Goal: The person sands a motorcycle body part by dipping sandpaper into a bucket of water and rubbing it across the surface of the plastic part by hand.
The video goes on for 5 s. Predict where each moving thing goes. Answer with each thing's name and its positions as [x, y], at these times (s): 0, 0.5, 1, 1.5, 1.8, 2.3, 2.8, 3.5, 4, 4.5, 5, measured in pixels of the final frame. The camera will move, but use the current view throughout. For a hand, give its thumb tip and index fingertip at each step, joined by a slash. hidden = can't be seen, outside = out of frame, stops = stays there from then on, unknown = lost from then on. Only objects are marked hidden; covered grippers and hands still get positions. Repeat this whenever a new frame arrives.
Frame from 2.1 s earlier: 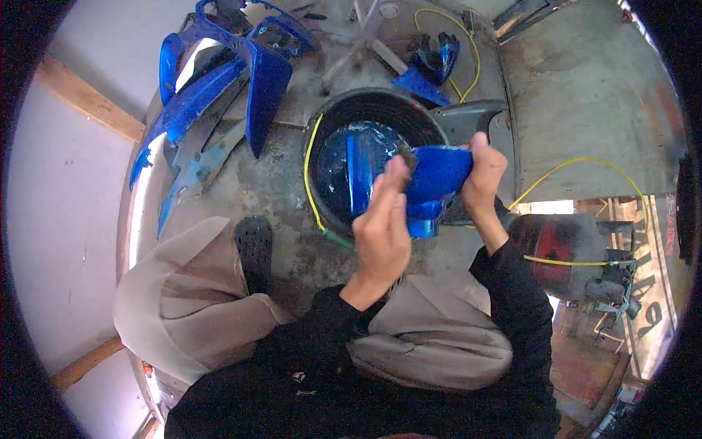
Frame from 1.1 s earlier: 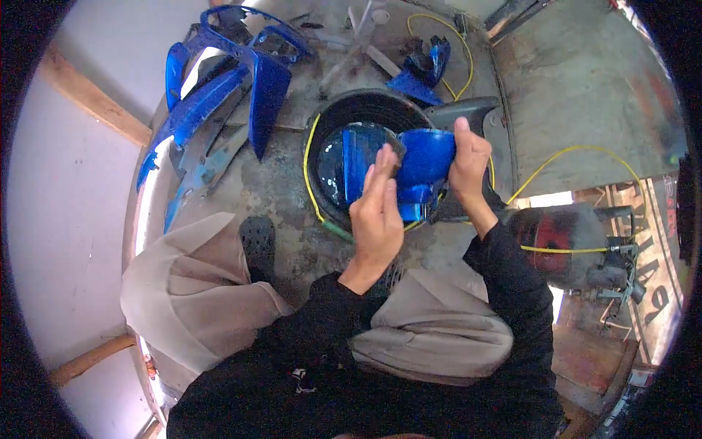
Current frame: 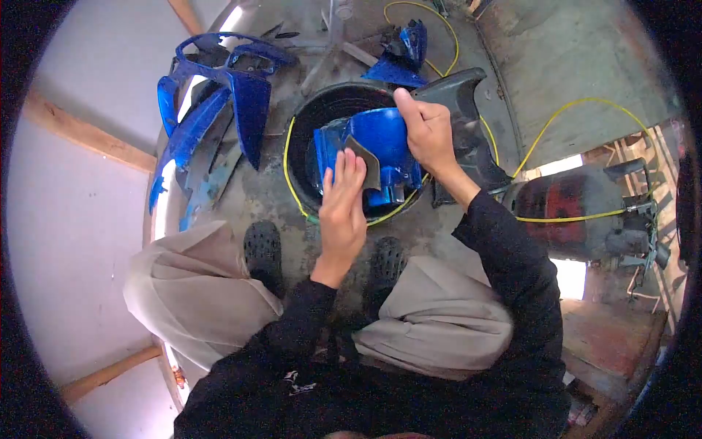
blue plastic motorcycle cover: [382, 148] [387, 164] [377, 149] [380, 160] [378, 155] [381, 154] [384, 153] [388, 131] [388, 130] [387, 140] [395, 132]
piece of sandpaper: [365, 162] [368, 106] [362, 176] [352, 126] [353, 150] [356, 162] [354, 146] [366, 164] [319, 157] [350, 103] [364, 104]
left hand: [356, 176]/[363, 145] [364, 147]/[375, 113] [355, 190]/[362, 162] [350, 158]/[354, 124] [352, 175]/[352, 143] [355, 182]/[355, 152] [356, 171]/[357, 141] [355, 187]/[359, 163] [307, 161]/[314, 156] [347, 128]/[341, 100] [357, 121]/[356, 91]
right hand: [396, 96]/[400, 126] [389, 97]/[397, 127] [398, 93]/[406, 125] [393, 96]/[405, 135] [389, 99]/[400, 131] [391, 97]/[404, 128] [393, 99]/[404, 132] [429, 70]/[432, 105] [434, 69]/[437, 106] [420, 81]/[425, 115] [426, 74]/[433, 108]

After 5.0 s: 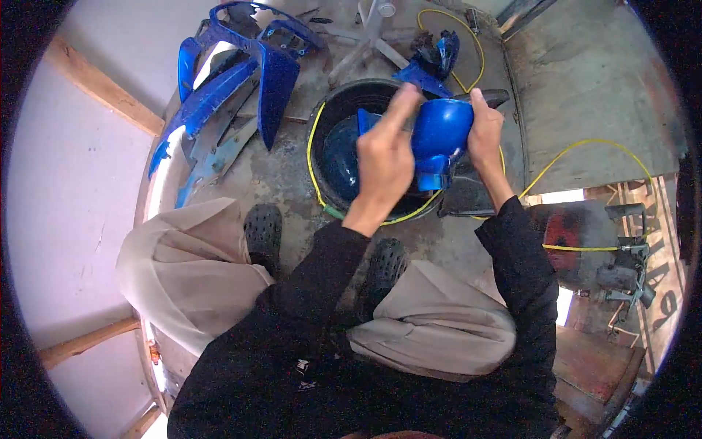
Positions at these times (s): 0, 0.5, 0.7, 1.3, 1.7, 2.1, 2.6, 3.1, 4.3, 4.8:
piece of sandpaper: [417, 105] [420, 132] [413, 145] [428, 144] [401, 142] [416, 125] [399, 124] [390, 133] stops
left hand: [406, 121]/[412, 91] [403, 153]/[413, 118] [401, 163]/[411, 128] [415, 155]/[431, 128] [399, 151]/[405, 129] [410, 139]/[423, 123] [397, 144]/[403, 125] [399, 138]/[398, 129] [398, 142]/[395, 139] [402, 137]/[398, 136]
right hand: [472, 90]/[470, 123] [476, 91]/[472, 123] [475, 91]/[471, 122] [453, 83]/[457, 101] stops

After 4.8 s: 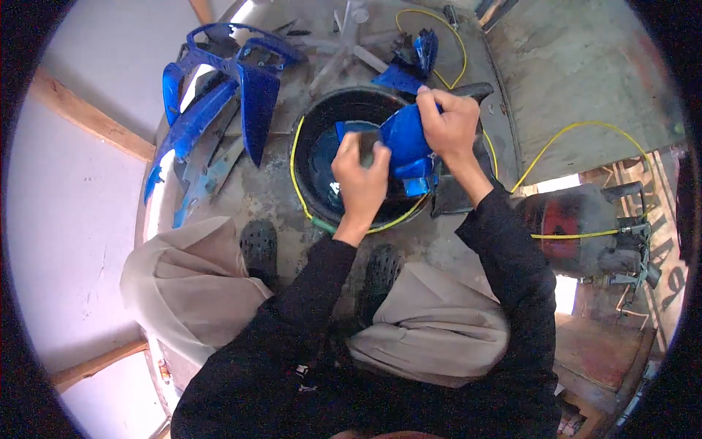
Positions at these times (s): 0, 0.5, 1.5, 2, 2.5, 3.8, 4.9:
piece of sandpaper: [369, 146] [365, 147] [364, 148] [370, 144] [379, 145] [386, 130] [372, 135]
left hand: [378, 144]/[373, 143] [374, 149]/[370, 152] [375, 147]/[372, 147] [379, 143]/[377, 142] [386, 148]/[384, 144] [405, 145]/[399, 119] [385, 142]/[385, 142]

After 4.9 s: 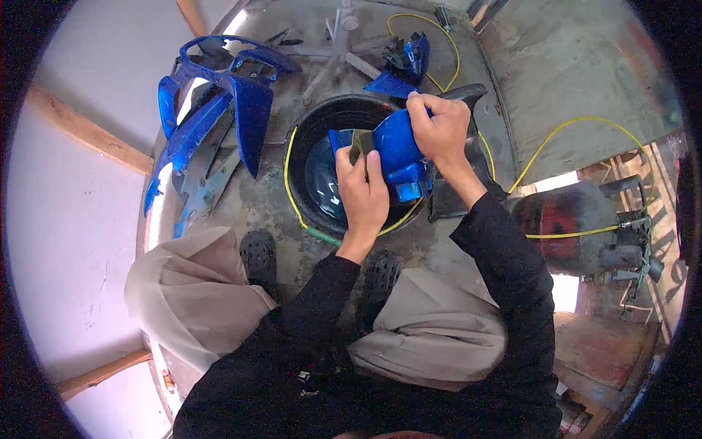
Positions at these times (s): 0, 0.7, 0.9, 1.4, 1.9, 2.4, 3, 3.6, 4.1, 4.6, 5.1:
blue plastic motorcycle cover: [393, 148] [407, 151] [391, 139] [397, 113] [430, 121] [408, 136] [393, 151] [389, 136] [401, 112] [404, 133] [388, 145]
piece of sandpaper: [362, 144] [380, 133] [322, 133] [325, 153] [328, 169] [330, 182] [411, 85] [316, 149] [324, 171] [331, 188] [383, 74]
left hand: [374, 151]/[375, 151] [391, 148]/[389, 147] [324, 139]/[321, 135] [321, 195]/[318, 187] [327, 178]/[327, 175] [315, 182]/[328, 181] [392, 74]/[422, 68] [306, 143]/[323, 138] [327, 176]/[328, 172] [323, 183]/[334, 179] [358, 74]/[382, 69]
right hand: [412, 94]/[416, 111] [414, 91]/[418, 109] [414, 77]/[418, 96] [436, 42]/[438, 59] [466, 48]/[473, 78] [435, 66]/[441, 86] [411, 93]/[418, 100] [409, 65]/[416, 88] [421, 36]/[424, 52] [423, 60]/[426, 77] [398, 79]/[405, 90]

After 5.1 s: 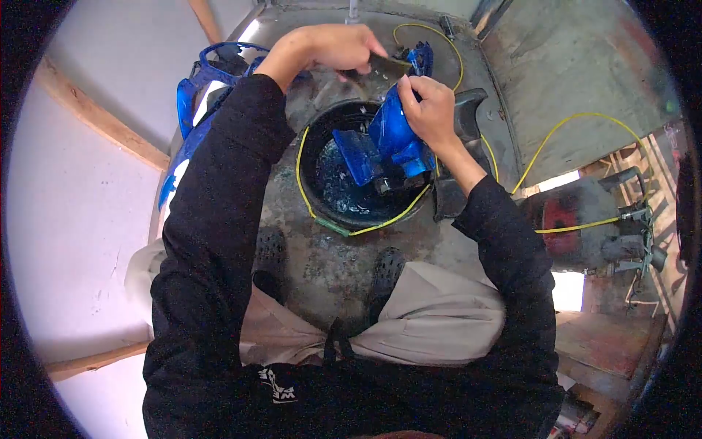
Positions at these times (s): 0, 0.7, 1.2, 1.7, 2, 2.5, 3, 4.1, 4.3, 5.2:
blue plastic motorcycle cover: [389, 137] [391, 131] [384, 114] [388, 120] [390, 126] [390, 133] [391, 132] [396, 135] [392, 135] [391, 130]
piece of sandpaper: [384, 75] [351, 84] [354, 157] [355, 203] [351, 180] [414, 62] [358, 77] [336, 180] [337, 134] [365, 77]
left hand: [362, 75]/[383, 71] [335, 80]/[354, 75] [339, 184]/[339, 182] [343, 199]/[356, 201] [336, 179]/[354, 181] [393, 49]/[414, 51] [345, 71]/[367, 72] [327, 176]/[338, 179] [324, 131]/[338, 134] [346, 81]/[363, 66]
right hand: [397, 79]/[404, 89] [397, 68]/[404, 81] [393, 48]/[402, 61] [396, 54]/[404, 68] [398, 62]/[407, 76] [401, 81]/[408, 86] [397, 70]/[402, 79] [399, 73]/[405, 86] [397, 75]/[404, 89] [400, 68]/[408, 84]

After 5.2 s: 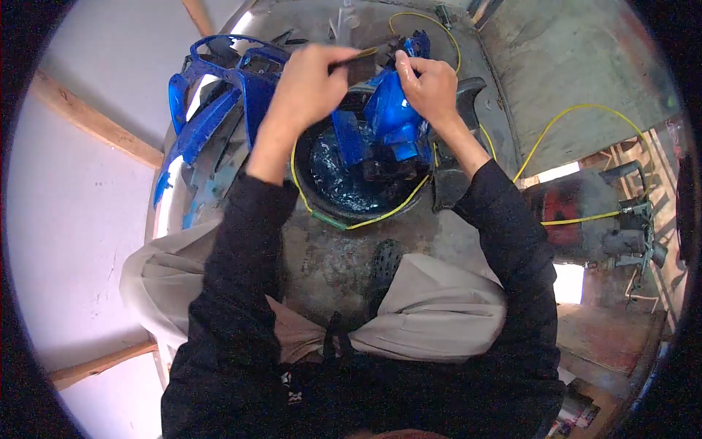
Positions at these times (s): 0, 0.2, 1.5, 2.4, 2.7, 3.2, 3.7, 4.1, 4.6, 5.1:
blue plastic motorcycle cover: [388, 121] [389, 118] [395, 132] [391, 134] [390, 132] [394, 132] [404, 135] [404, 134] [403, 134] [383, 136]
piece of sandpaper: [360, 66] [373, 95] [381, 137] [371, 129] [369, 115] [374, 115] [381, 105] [371, 123] [381, 102] [321, 151]
left hand: [340, 70]/[358, 54] [365, 110]/[365, 87] [381, 156]/[375, 135] [372, 138]/[369, 128] [368, 126]/[363, 117] [373, 130]/[370, 120] [384, 120]/[381, 111] [371, 136]/[370, 129] [384, 124]/[380, 111] [312, 154]/[324, 160]
right hand: [397, 56]/[406, 73] [392, 49]/[405, 71] [404, 73]/[412, 92] stops

